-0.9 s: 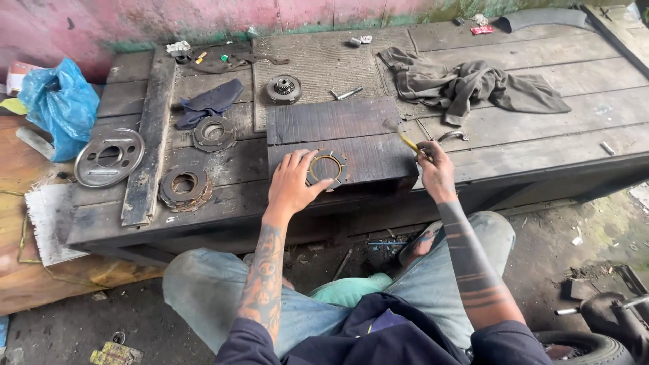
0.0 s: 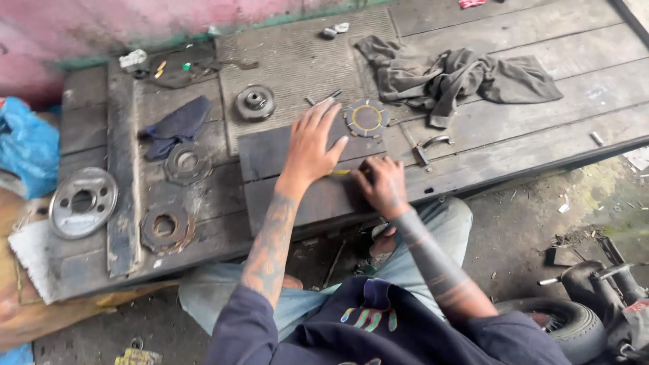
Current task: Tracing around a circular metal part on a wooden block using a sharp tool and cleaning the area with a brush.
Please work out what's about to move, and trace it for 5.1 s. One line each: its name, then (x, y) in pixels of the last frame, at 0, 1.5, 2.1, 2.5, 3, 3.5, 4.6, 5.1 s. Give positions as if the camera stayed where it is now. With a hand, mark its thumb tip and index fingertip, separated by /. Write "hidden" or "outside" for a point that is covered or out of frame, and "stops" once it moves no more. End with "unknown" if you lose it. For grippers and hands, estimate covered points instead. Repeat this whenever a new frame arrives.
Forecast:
dark clutch plate with yellow inner ring: (366, 119) (328, 133) (316, 149) (318, 149) (315, 148) (316, 159) stops
small yellow-handled brush: (345, 172) (368, 123) (347, 133) (361, 122) (375, 111) (365, 110) (373, 124) (371, 125)
left hand: (347, 140)/(340, 106) (329, 156)/(318, 140) (331, 167)/(310, 130) (331, 169)/(311, 132) (331, 167)/(308, 131) (334, 177)/(302, 148) (337, 183)/(322, 145) (340, 177)/(318, 143)
right hand: (354, 173)/(360, 170) (380, 128)/(392, 135) (355, 130)/(369, 122) (362, 124)/(376, 115) (376, 115)/(386, 106) (376, 112)/(391, 102) (378, 121)/(395, 120) (388, 124)/(399, 125)

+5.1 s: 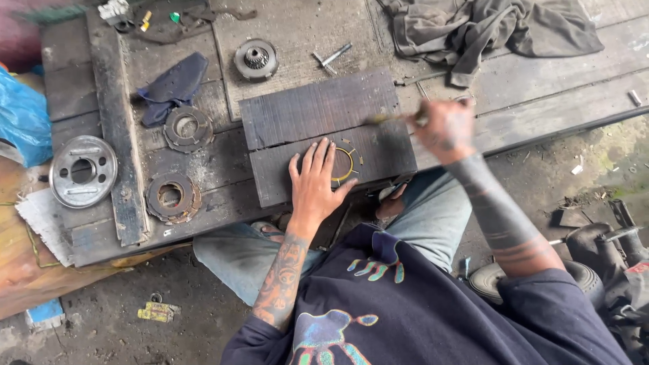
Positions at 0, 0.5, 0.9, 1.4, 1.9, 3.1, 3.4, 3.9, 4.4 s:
small yellow-handled brush: (390, 119) (361, 156) (346, 146) (355, 156) (351, 154) (369, 139) (402, 151) (376, 157) (354, 152)
left hand: (357, 183)/(333, 146) (340, 168)/(329, 141) (343, 170)/(329, 142) (341, 168)/(328, 141) (341, 167)/(328, 140) (337, 177)/(329, 147) (350, 176)/(321, 140) (339, 165)/(320, 135) (342, 163)/(321, 133)
right hand: (409, 118)/(421, 119) (381, 184)/(368, 163) (372, 172)/(354, 148) (381, 186)/(366, 162) (377, 188)/(360, 156) (382, 163)/(376, 136) (416, 179)/(411, 153) (392, 182)/(383, 160) (382, 179)/(364, 156)

